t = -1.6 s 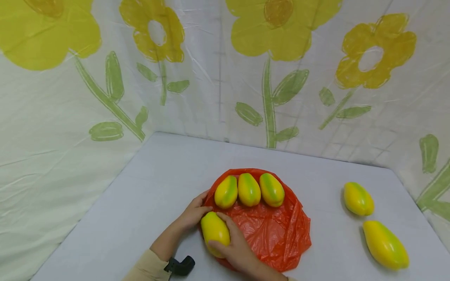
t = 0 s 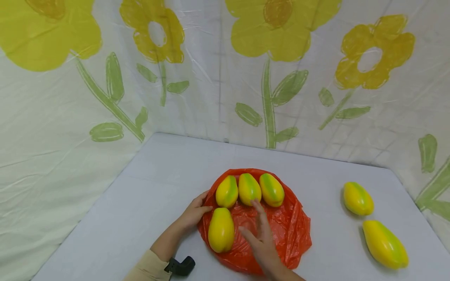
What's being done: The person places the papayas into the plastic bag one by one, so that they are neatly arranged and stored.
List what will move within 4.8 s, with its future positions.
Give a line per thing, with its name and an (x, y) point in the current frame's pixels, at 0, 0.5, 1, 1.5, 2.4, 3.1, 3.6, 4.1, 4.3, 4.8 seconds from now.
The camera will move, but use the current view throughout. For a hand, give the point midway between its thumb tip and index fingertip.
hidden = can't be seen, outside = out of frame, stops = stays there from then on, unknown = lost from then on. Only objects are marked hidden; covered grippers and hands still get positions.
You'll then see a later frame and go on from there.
yellow papaya: (386, 244) (386, 244) (386, 244) (386, 244) hidden (386, 243) (377, 235) (337, 220) (318, 214) (283, 216)
right hand: (243, 210) (289, 200) (346, 199) (394, 214) unknown

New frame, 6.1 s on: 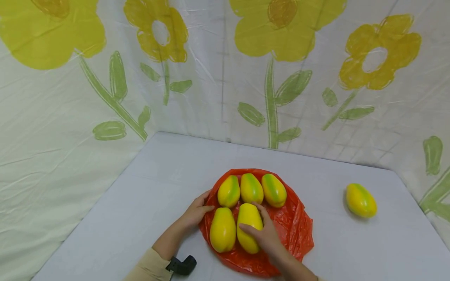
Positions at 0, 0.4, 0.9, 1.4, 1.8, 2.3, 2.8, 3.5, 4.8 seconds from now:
right hand: (243, 212) (243, 213) (244, 213) (246, 214) (250, 212) (289, 196) (349, 181) (376, 183) (355, 187)

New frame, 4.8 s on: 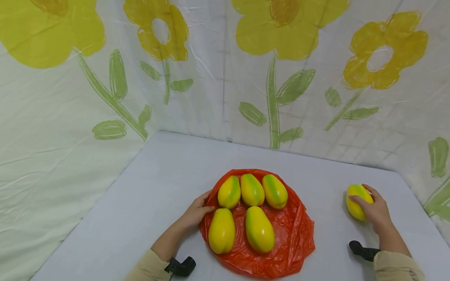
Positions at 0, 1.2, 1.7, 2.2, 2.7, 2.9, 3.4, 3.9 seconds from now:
yellow papaya: (360, 202) (345, 202) (329, 207) (307, 214) (294, 222) (290, 225) (278, 234) (278, 234)
right hand: (358, 189) (344, 188) (326, 192) (305, 198) (291, 206) (287, 209) (277, 218) (277, 219)

